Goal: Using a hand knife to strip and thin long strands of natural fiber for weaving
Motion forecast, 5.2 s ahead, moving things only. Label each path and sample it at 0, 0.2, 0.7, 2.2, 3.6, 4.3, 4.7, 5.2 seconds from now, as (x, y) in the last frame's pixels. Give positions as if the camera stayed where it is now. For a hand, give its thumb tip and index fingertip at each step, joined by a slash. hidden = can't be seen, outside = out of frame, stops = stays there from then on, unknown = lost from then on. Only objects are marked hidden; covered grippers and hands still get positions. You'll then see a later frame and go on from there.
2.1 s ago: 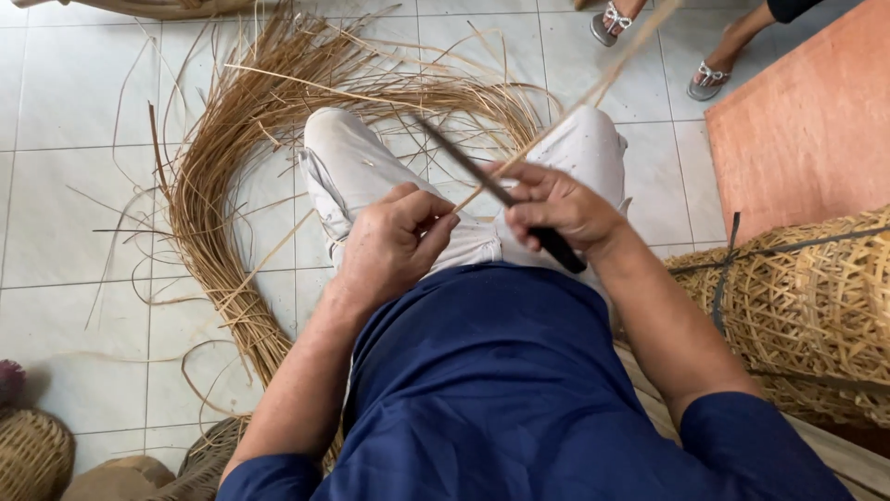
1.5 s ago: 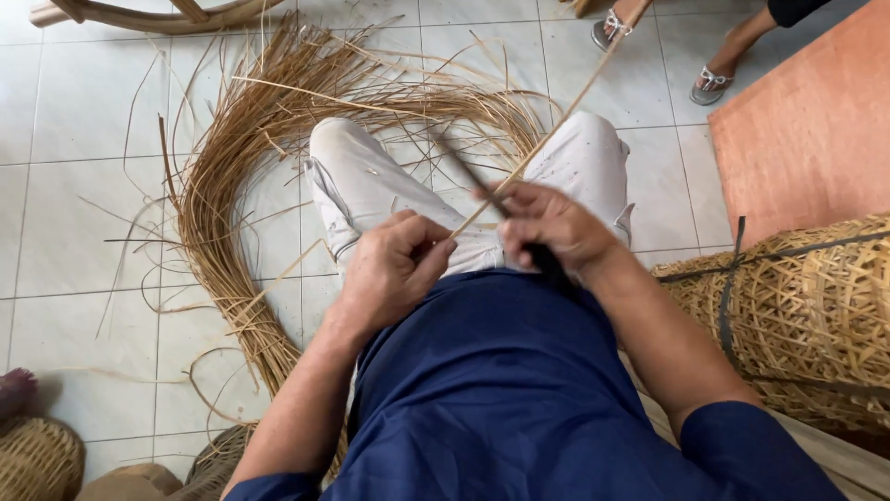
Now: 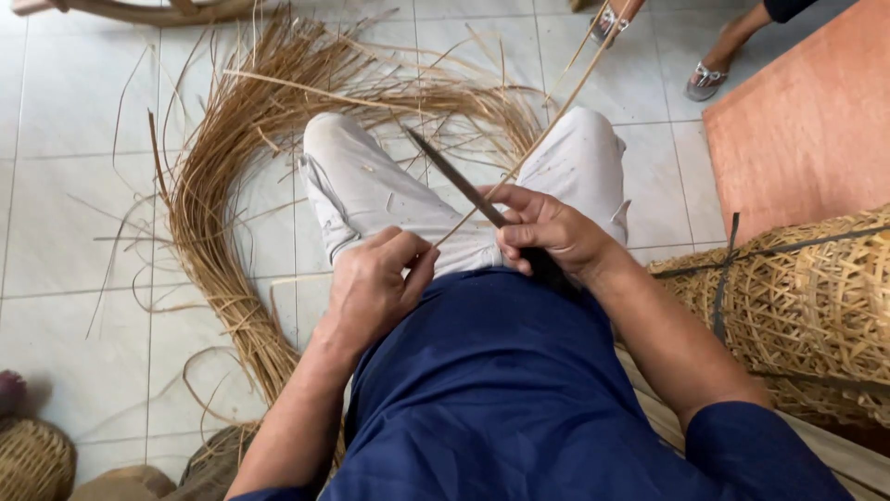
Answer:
long knife with black handle: (489, 212) (577, 174) (502, 197) (572, 195) (587, 162) (494, 180) (548, 188) (657, 129)
long thin pale fiber strand: (517, 167) (526, 158) (531, 165) (507, 161) (522, 166) (520, 154) (508, 160) (545, 166)
left hand: (435, 254)/(424, 258) (419, 270)/(410, 274) (451, 235)/(445, 238) (420, 237)/(411, 246) (428, 265)/(423, 277) (458, 217)/(463, 225) (447, 225)/(446, 237) (400, 240)/(396, 258)
right hand: (510, 233)/(483, 190) (569, 162)/(553, 119) (515, 215)/(491, 170) (568, 178)/(543, 134) (574, 152)/(562, 106) (500, 215)/(477, 175) (530, 191)/(508, 147) (654, 100)/(633, 54)

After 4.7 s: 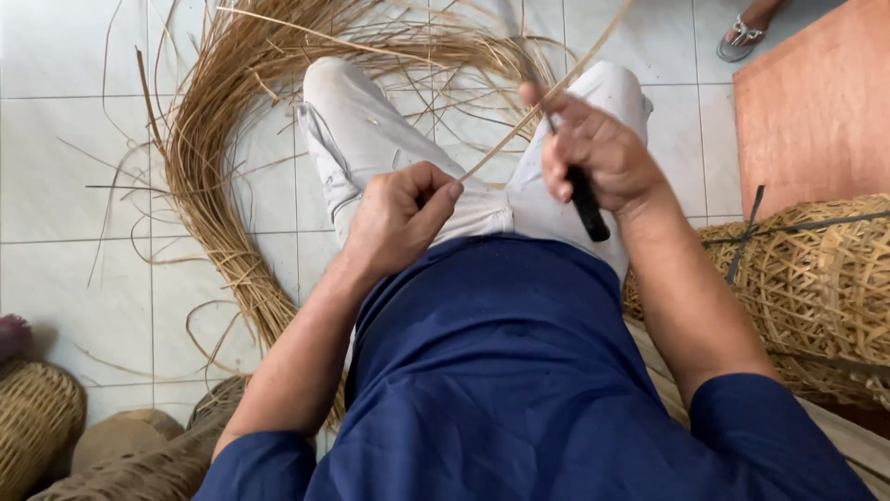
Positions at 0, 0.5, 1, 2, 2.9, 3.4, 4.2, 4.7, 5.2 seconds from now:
long knife with black handle: (565, 156) (689, 93) (541, 133) (633, 128) (496, 183) (507, 177) (519, 134) (607, 141) (597, 145)
long thin pale fiber strand: (523, 122) (563, 131) (570, 106) (535, 132) (528, 138) (534, 146) (531, 121) (536, 138) (529, 130)
left hand: (454, 193)/(452, 206) (404, 207)/(399, 226) (471, 173)/(472, 178) (443, 214)/(428, 237) (471, 190)/(473, 202) (460, 207)/(462, 220) (465, 194)/(472, 203) (462, 214)/(461, 228) (451, 214)/(461, 221)
right hand: (544, 159)/(524, 108) (691, 59)/(670, 5) (541, 162)/(522, 112) (640, 97)/(620, 48) (508, 203)/(490, 161) (523, 197)/(495, 144) (524, 179)/(495, 123) (591, 137)/(567, 73) (576, 140)/(551, 79)

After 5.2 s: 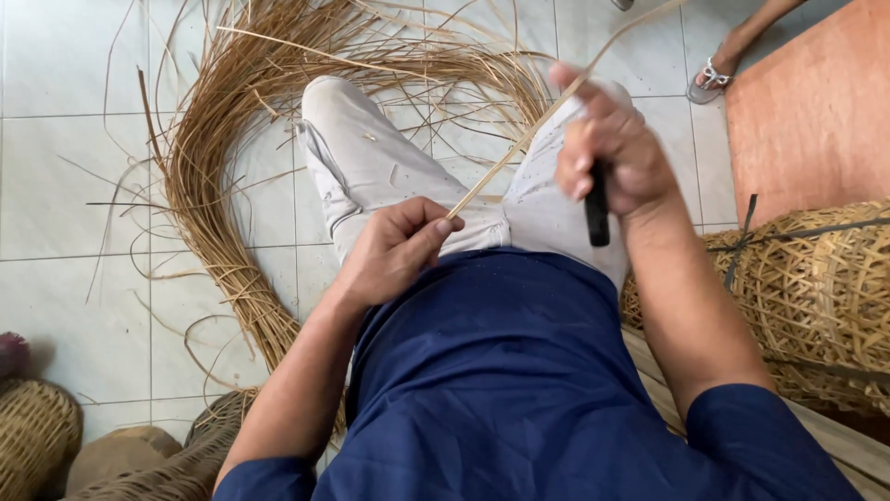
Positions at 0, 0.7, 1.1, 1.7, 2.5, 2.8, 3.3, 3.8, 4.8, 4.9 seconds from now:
long knife with black handle: (592, 153) (576, 209) (555, 146) (571, 149) (567, 187) (559, 197) (520, 194) (479, 152) (508, 180) (488, 160)
long thin pale fiber strand: (526, 139) (493, 140) (524, 160) (526, 160) (525, 144) (524, 160) (521, 154) (496, 99) (510, 118) (521, 126)
left hand: (449, 222)/(459, 229) (443, 208)/(449, 207) (462, 234)/(463, 236) (458, 174)/(457, 183) (460, 209)/(460, 216) (454, 233)/(454, 237) (456, 233)/(453, 234) (433, 183)/(435, 185) (439, 191)/(442, 193) (457, 192)/(464, 190)
right hand: (571, 148)/(546, 89) (567, 193)/(532, 134) (525, 153)/(527, 131) (542, 144)/(548, 138) (543, 174)/(518, 118) (549, 194)/(526, 142) (533, 210)/(502, 158) (488, 176)/(449, 125) (508, 187)/(468, 129) (501, 184)/(462, 132)

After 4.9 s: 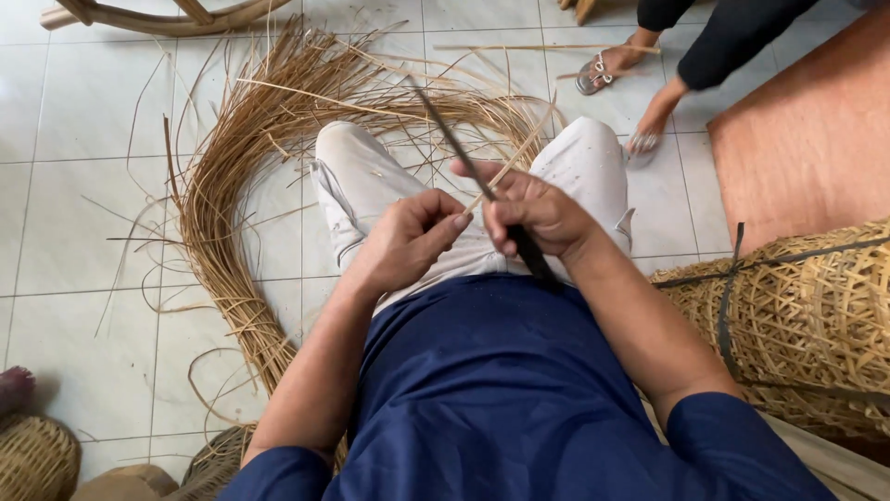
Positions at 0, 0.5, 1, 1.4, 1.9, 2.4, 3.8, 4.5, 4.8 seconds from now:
long knife with black handle: (485, 189) (478, 205) (580, 166) (653, 133) (522, 159) (578, 173) (496, 179) (460, 220) (458, 221)
long thin pale fiber strand: (515, 159) (517, 161) (507, 177) (463, 186) (519, 150) (520, 147) (496, 174) (488, 177) (487, 173)
left hand: (458, 219)/(464, 217) (447, 222)/(439, 238) (412, 256)/(410, 270) (391, 259)/(399, 265) (455, 210)/(462, 213) (444, 221)/(440, 236) (442, 228)/(446, 241) (445, 229)/(450, 241) (438, 234)/(438, 245)
right hand: (498, 211)/(461, 165) (491, 224)/(461, 177) (553, 170)/(526, 122) (638, 109)/(626, 61) (524, 186)/(501, 150) (559, 162)/(529, 115) (506, 214)/(479, 171) (479, 237)/(449, 196) (472, 237)/(445, 200)

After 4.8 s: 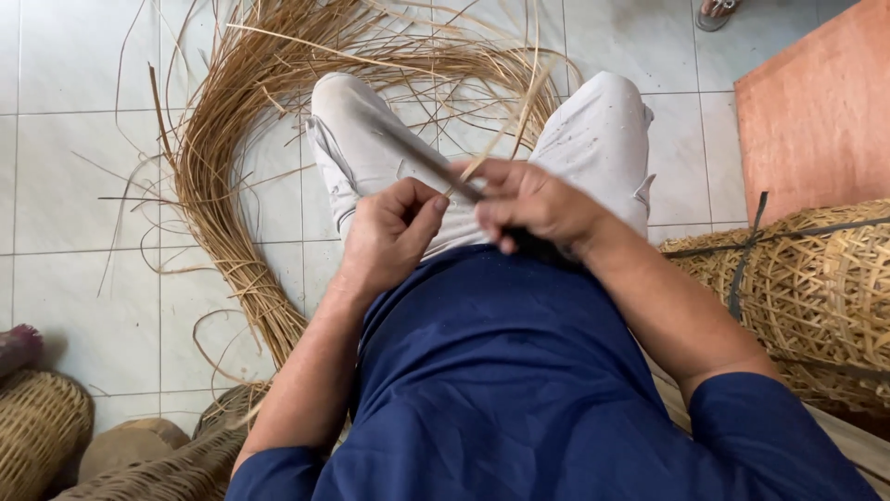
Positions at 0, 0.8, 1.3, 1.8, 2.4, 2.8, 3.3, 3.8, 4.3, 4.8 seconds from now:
long knife with black handle: (464, 189) (570, 151) (513, 189) (480, 195) (581, 187) (534, 145) (530, 145) (614, 140) (570, 151) (508, 177)
long thin pale fiber strand: (498, 136) (493, 149) (472, 146) (522, 146) (490, 130) (518, 144) (522, 135) (529, 141) stops
left hand: (443, 204)/(442, 215) (397, 241)/(396, 252) (425, 203)/(426, 205) (455, 197)/(457, 208) (424, 204)/(427, 216) (450, 207)/(452, 218) (450, 202)/(456, 211) (440, 225)/(428, 243) (438, 228)/(439, 241) (465, 199)/(467, 206)
right hand: (480, 207)/(451, 166) (559, 128)/(533, 90) (529, 195)/(492, 153) (498, 210)/(474, 165) (572, 162)/(543, 104) (542, 169)/(516, 124) (531, 167)/(508, 119) (600, 121)/(582, 71) (564, 154)/(543, 110) (525, 197)/(497, 151)

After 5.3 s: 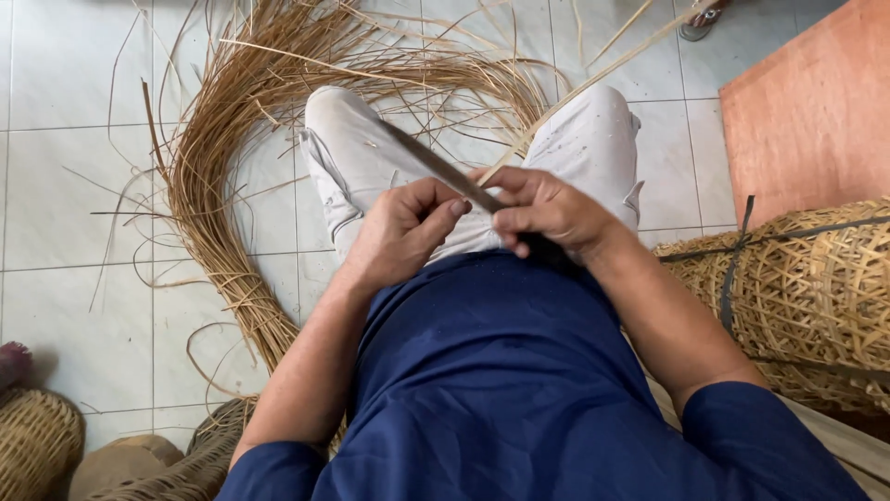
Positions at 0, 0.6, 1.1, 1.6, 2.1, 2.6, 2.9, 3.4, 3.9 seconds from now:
long knife with black handle: (480, 196) (557, 151) (504, 173) (484, 169) (482, 189) (563, 177) (522, 140) (485, 175) (455, 184)
long thin pale fiber strand: (526, 136) (516, 132) (524, 128) (517, 128) (514, 135) (505, 121) (506, 134) (502, 142) (490, 148)
left hand: (459, 204)/(463, 211) (432, 221)/(435, 235) (463, 187)/(468, 196) (463, 186)/(477, 178) (453, 202)/(467, 198) (439, 200)/(450, 203) (444, 197)/(453, 204) (444, 207)/(447, 216) (444, 206)/(455, 181)
right hand: (501, 215)/(477, 181) (543, 161)/(521, 120) (516, 192)/(487, 147) (501, 196)/(476, 145) (501, 207)/(469, 151) (555, 148)/(524, 107) (529, 160)/(508, 117) (499, 204)/(471, 153) (468, 215)/(458, 204)

